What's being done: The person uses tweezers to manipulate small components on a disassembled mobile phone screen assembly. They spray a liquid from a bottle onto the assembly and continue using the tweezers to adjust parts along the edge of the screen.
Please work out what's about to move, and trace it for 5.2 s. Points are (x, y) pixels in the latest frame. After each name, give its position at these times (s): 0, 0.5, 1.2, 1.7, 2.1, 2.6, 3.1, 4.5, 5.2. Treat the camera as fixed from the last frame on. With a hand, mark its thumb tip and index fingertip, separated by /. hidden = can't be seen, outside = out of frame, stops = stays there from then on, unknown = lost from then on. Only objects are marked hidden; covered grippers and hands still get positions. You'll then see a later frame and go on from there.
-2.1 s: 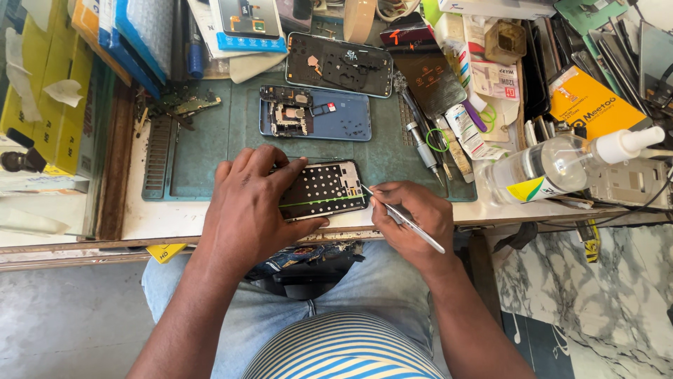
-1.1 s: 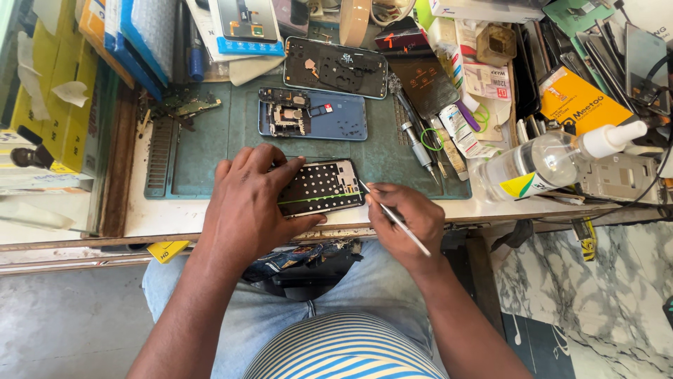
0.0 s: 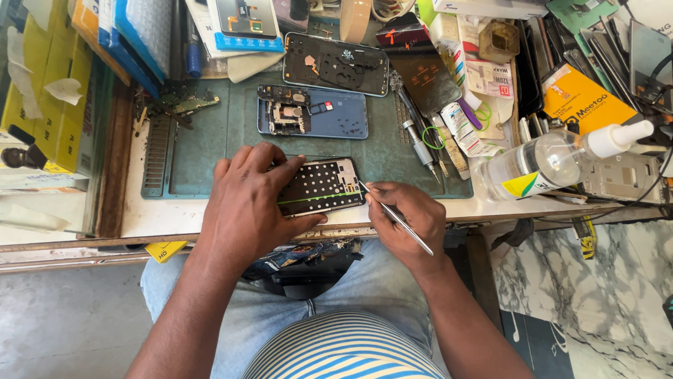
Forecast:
metal tweezers: (397, 219) (398, 219) (393, 217) (393, 218) (403, 216) (397, 220) (394, 216) (412, 211) (390, 180)
right hand: (370, 197)/(378, 192) (371, 197)/(377, 191) (367, 196)/(374, 192) (367, 196)/(375, 191) (371, 196)/(379, 193) (370, 197)/(378, 193) (366, 195)/(375, 190) (379, 190)/(386, 182) (363, 179)/(367, 164)

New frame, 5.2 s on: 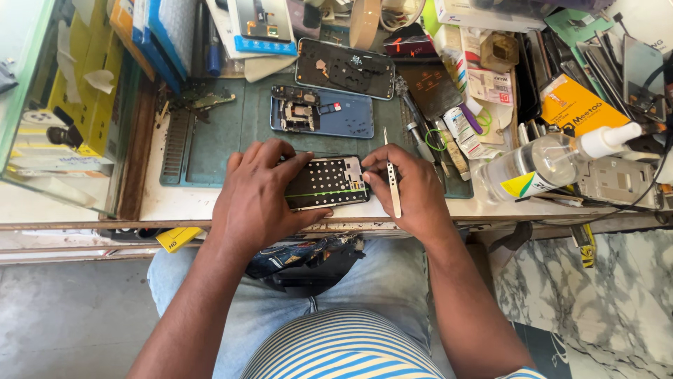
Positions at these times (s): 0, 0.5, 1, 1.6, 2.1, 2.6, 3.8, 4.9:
metal tweezers: (391, 177) (394, 172) (405, 180) (396, 188) (379, 189) (388, 195) (414, 204) (403, 190)
right hand: (366, 175)/(370, 162) (367, 178)/(373, 162) (379, 175)/(379, 162) (370, 178)/(372, 174) (364, 183)/(371, 177) (373, 188)/(378, 182) (388, 200)/(389, 179) (387, 194)/(385, 179)

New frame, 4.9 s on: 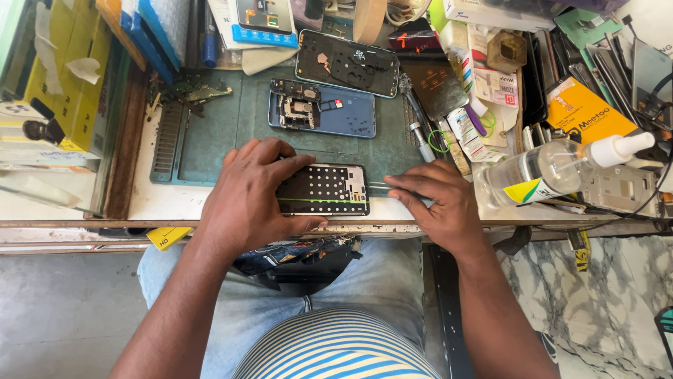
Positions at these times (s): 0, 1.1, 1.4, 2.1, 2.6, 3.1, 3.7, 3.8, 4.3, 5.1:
metal tweezers: (408, 191) (389, 187) (401, 187) (402, 187) (401, 189) (391, 184) (403, 186) (403, 185) (403, 184) (394, 181)

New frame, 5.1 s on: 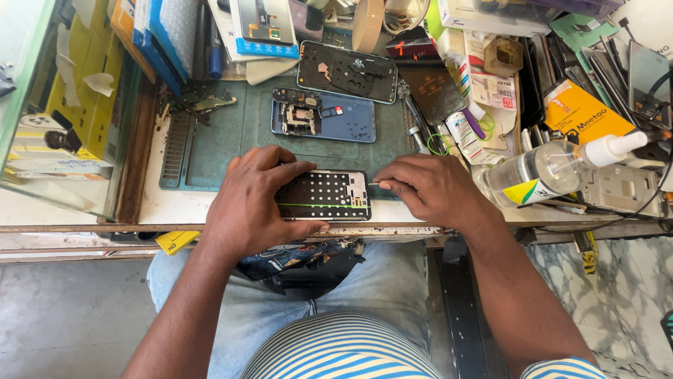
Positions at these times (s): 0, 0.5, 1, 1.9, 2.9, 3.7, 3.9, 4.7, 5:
metal tweezers: (393, 184) (415, 181) (438, 217) hidden (439, 203) (404, 211) (401, 211) (395, 204) (395, 202)
right hand: (385, 187)/(380, 178) (396, 182)/(392, 176) (415, 207)/(413, 209) (399, 257)/(404, 252) (409, 197)/(407, 176) (379, 196)/(387, 189) (376, 195)/(384, 188) (373, 186)/(382, 184) (373, 185)/(381, 183)

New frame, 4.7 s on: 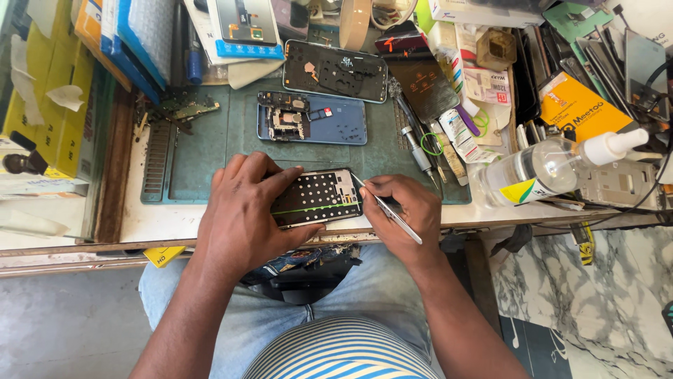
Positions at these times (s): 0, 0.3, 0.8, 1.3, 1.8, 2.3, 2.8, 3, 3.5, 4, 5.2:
metal tweezers: (388, 210) (388, 208) (386, 204) (381, 200) (386, 202) (388, 200) (369, 204) (355, 207) (394, 193) (375, 194) (333, 190)
black perforated phone screen assembly with green stripe: (309, 198) (308, 198) (310, 199) (311, 199) (312, 200) (314, 199) (311, 200) (311, 200) (306, 204) (298, 201) (289, 209)
left hand: (312, 230)/(296, 171) (312, 230)/(296, 170) (313, 229)/(297, 171) (313, 229)/(297, 172) (314, 230)/(298, 171) (315, 231)/(297, 171) (315, 232)/(298, 172) (313, 237)/(296, 153) (293, 243)/(291, 142) (275, 237)/(255, 156) (274, 246)/(245, 165)
right hand: (365, 191)/(374, 189) (365, 190)/(373, 188) (361, 187)/(370, 183) (354, 185)/(363, 181) (357, 182)/(368, 182) (363, 182)/(373, 181) (350, 183)/(362, 181) (344, 187)/(355, 183) (361, 185)/(366, 175) (344, 191)/(351, 184) (307, 188)/(314, 183)

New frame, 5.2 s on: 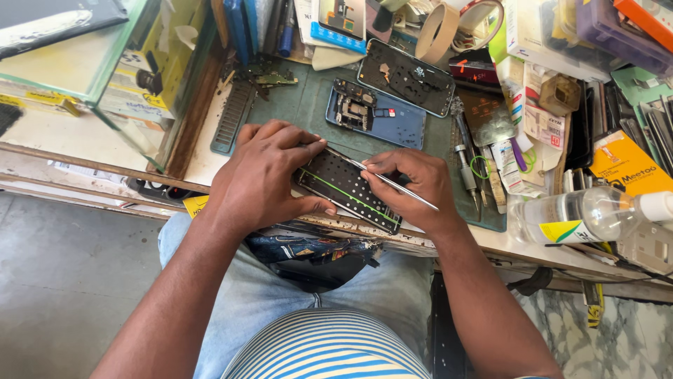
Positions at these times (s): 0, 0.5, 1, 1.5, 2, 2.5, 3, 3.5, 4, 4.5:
metal tweezers: (391, 182) (380, 178) (370, 171) (357, 166) (360, 166) (367, 169) (376, 165) (359, 164) (375, 164) (376, 167)
left hand: (329, 218)/(321, 140) (331, 217)/(316, 141) (323, 226)/(305, 142) (327, 224)/(304, 144) (328, 227)/(304, 148) (329, 226)/(305, 149) (329, 225)/(304, 150) (329, 224)/(310, 149) (327, 222)/(306, 149) (329, 225)/(305, 149)
right hand: (367, 175)/(375, 172) (354, 169)/(365, 165) (343, 165)/(352, 157) (329, 160)/(336, 151) (328, 159)/(338, 153) (337, 164)/(348, 157) (338, 159)/(346, 156) (328, 157)/(335, 151) (336, 157)/(346, 155) (338, 160)/(348, 156)

